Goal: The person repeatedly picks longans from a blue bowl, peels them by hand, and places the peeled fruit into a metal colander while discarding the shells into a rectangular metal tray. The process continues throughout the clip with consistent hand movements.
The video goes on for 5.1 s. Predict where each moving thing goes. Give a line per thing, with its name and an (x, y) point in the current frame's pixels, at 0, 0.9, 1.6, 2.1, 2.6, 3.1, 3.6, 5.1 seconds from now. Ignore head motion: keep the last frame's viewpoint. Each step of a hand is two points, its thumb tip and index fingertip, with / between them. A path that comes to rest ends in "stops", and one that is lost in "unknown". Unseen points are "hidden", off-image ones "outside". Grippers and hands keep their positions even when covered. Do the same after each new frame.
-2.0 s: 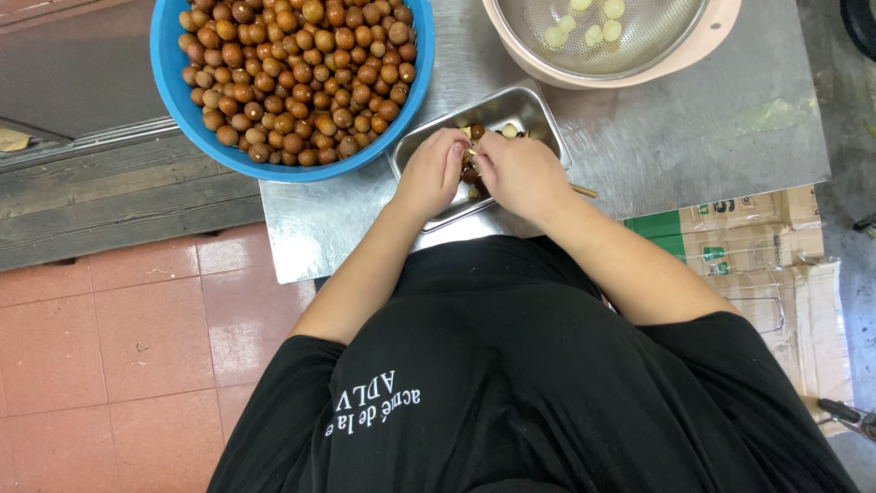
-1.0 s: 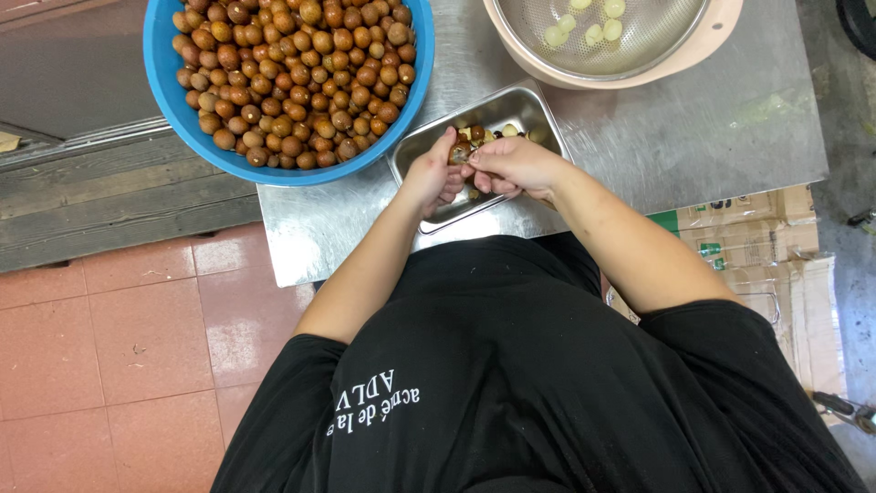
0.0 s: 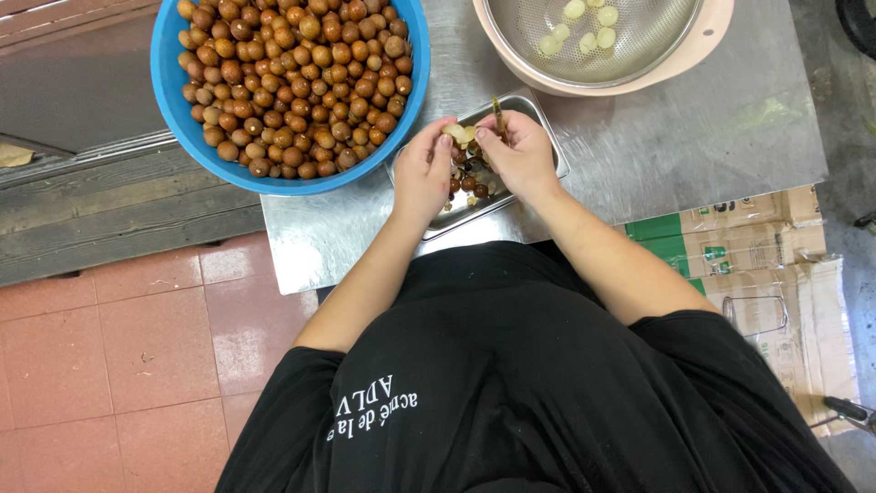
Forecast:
thin gold pitting tool: (500, 120) hidden (496, 155) (546, 155) (543, 154) (523, 162) (472, 150) (523, 173)
longan fruit: (460, 134) (600, 29) hidden hidden hidden hidden hidden hidden
longan fruit: hidden hidden (424, 114) (455, 127) (454, 143) (454, 153) (456, 160) (456, 149)
left hand: (447, 143)/(451, 125) (469, 163)/(464, 131) (409, 125)/(421, 92) (444, 133)/(456, 108) (445, 131)/(464, 141) (447, 130)/(461, 161) (451, 145)/(456, 174) (457, 149)/(462, 132)
right hand: (481, 133)/(480, 131) (599, 42)/outside (481, 155)/(464, 127) (484, 151)/(461, 112) (483, 162)/(455, 128) (471, 163)/(458, 138) (472, 151)/(458, 142) (473, 161)/(480, 156)

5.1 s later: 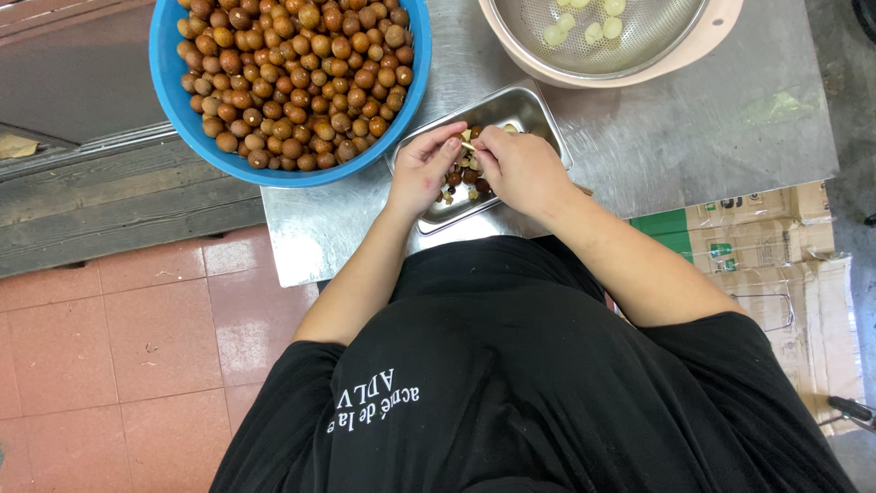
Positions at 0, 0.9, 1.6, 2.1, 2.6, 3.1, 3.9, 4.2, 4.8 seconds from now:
thin gold pitting tool: (526, 167) (480, 150) (533, 177) (482, 163) (486, 141) (490, 132) hidden hidden hidden
longan fruit: (458, 142) (462, 146) (462, 158) (462, 158) (467, 143) (470, 144) (474, 135) (521, 75) hidden
left hand: (459, 143)/(464, 125) (456, 138)/(466, 138) (459, 128)/(457, 176) (452, 125)/(460, 173) (467, 151)/(474, 133) (461, 146)/(472, 134) (474, 149)/(471, 125) (481, 138)/(462, 98) outside
right hand: (475, 155)/(482, 150) (479, 150)/(482, 154) (475, 169)/(486, 168) (478, 157)/(478, 173) (479, 149)/(477, 141) (480, 138)/(490, 136) (493, 149)/(476, 116) (540, 95)/(532, 55) (561, 88)/(564, 46)

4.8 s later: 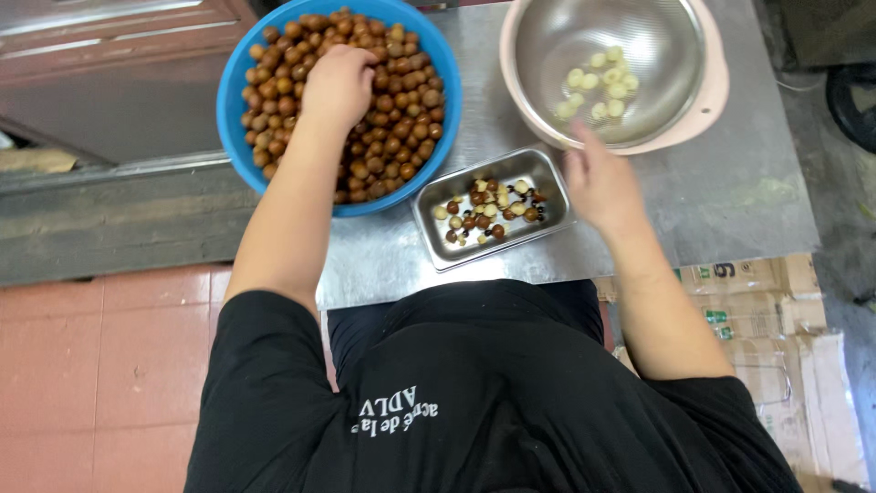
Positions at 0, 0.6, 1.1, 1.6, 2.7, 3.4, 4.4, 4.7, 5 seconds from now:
thin gold pitting tool: hidden (551, 192) (554, 199) (512, 175) (492, 189) (539, 220) (542, 219) (497, 206) (493, 208)
longan fruit: hidden (475, 161) (478, 179) (491, 201) (476, 181) (476, 191) (474, 201) stops
left hand: (372, 60)/(375, 46) (462, 163)/(477, 144) (471, 176)/(486, 169) (487, 203)/(499, 197) (475, 193)/(479, 166) (474, 181)/(481, 189) (477, 178)/(471, 217) stops
right hand: (569, 153)/(573, 118) (503, 187)/(486, 151) (501, 197)/(482, 166) (508, 175)/(498, 159) (499, 195)/(495, 188) (491, 205)/(499, 203) (490, 213)/(494, 210) (490, 207)/(489, 219) (490, 205)/(487, 216)

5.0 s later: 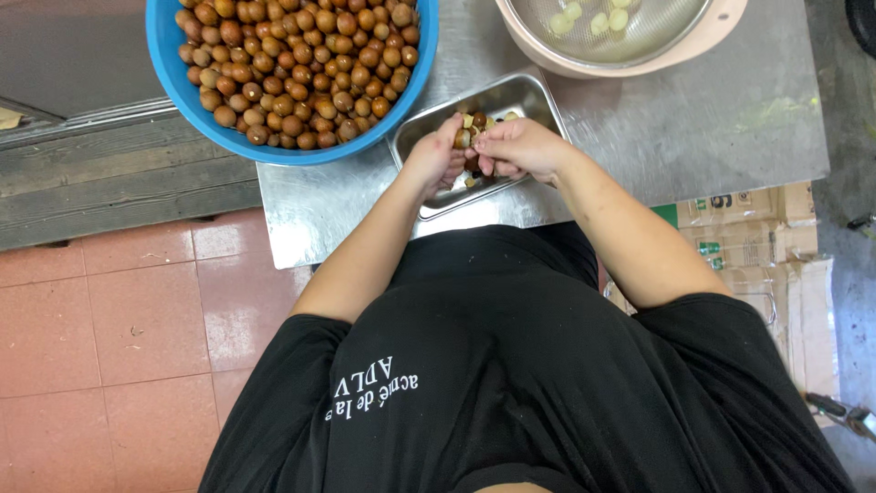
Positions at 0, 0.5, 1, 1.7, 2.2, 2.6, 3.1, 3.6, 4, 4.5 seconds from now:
thin gold pitting tool: (482, 147) (494, 122) (483, 119) hidden hidden hidden hidden (579, 67) (591, 120) (538, 156)
longan fruit: (463, 138) (470, 127) (472, 125) (460, 128) (468, 125) (497, 91) (646, 2) hidden hidden hidden
left hand: (460, 110)/(459, 152) (466, 135)/(469, 123) (465, 126)/(470, 114) (454, 137)/(454, 115) (480, 140)/(474, 110) (482, 91)/(491, 73) (472, 135)/(462, 129) (390, 19)/outside (335, 80)/(333, 54) outside
right hand: (478, 144)/(476, 157) (482, 128)/(481, 123) (472, 126)/(485, 125) (478, 149)/(465, 111) (604, 22)/outside (521, 107)/(499, 66) outside (583, 82)/(573, 49) (592, 128)/(581, 96) (539, 169)/(526, 146)

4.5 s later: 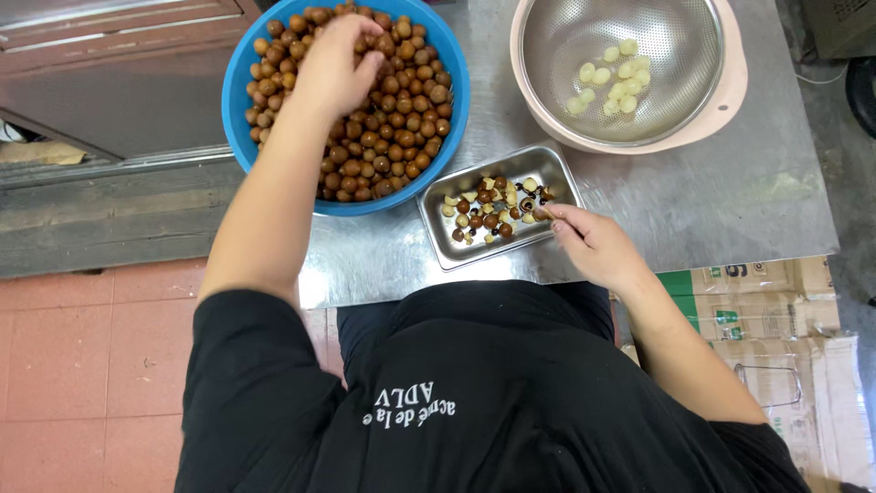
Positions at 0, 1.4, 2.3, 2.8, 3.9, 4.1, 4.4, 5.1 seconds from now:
thin gold pitting tool: (553, 216) (567, 194) (515, 185) (508, 181) (553, 220) stops
longan fruit: (370, 44) (483, 161) (490, 181) (490, 174) (495, 186) (490, 189) (481, 196) (482, 202)
left hand: (384, 55)/(377, 28) (469, 162)/(483, 148) (479, 182)/(492, 168) (479, 179)/(490, 156) (490, 178)/(504, 179) (491, 175)/(495, 193) (478, 160)/(480, 203) (482, 169)/(483, 212)
right hand: (553, 228)/(541, 206) (504, 186)/(488, 146) (513, 184)/(506, 164) (510, 190)/(506, 190) (509, 199)/(516, 195) (506, 204)/(512, 197) (500, 205)/(505, 202) (496, 214)/(504, 211)

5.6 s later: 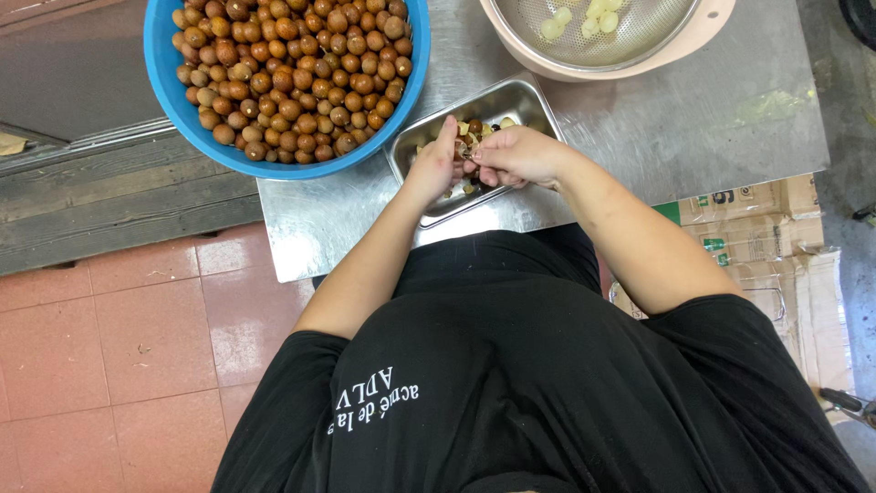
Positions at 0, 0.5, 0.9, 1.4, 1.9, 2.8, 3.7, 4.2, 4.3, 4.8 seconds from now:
thin gold pitting tool: (482, 159) (490, 161) (482, 128) (497, 109) hidden hidden (562, 137) (556, 133) (552, 125) (506, 113)
longan fruit: (461, 151) (457, 150) (467, 135) (444, 108) (475, 118) (591, 29) hidden hidden hidden hidden
longan fruit: hidden hidden hidden hidden hidden (395, 19) (467, 95) (466, 106) (479, 114) (483, 123)
left hand: (450, 115)/(467, 161) (460, 128)/(468, 152) (464, 133)/(468, 120) (434, 110)/(442, 91) (473, 125)/(470, 106) (395, 23)/(392, 1) (453, 99)/(468, 70) (459, 108)/(475, 93) (477, 117)/(486, 99) (469, 125)/(489, 102)
right hand: (475, 154)/(473, 170) (480, 151)/(480, 167) (471, 135)/(480, 129) (483, 123)/(477, 129) (488, 132)/(473, 99) (595, 48)/(589, 16) (502, 125)/(481, 75) (493, 126)/(470, 93) (499, 113)/(473, 83) (505, 119)/(485, 92)

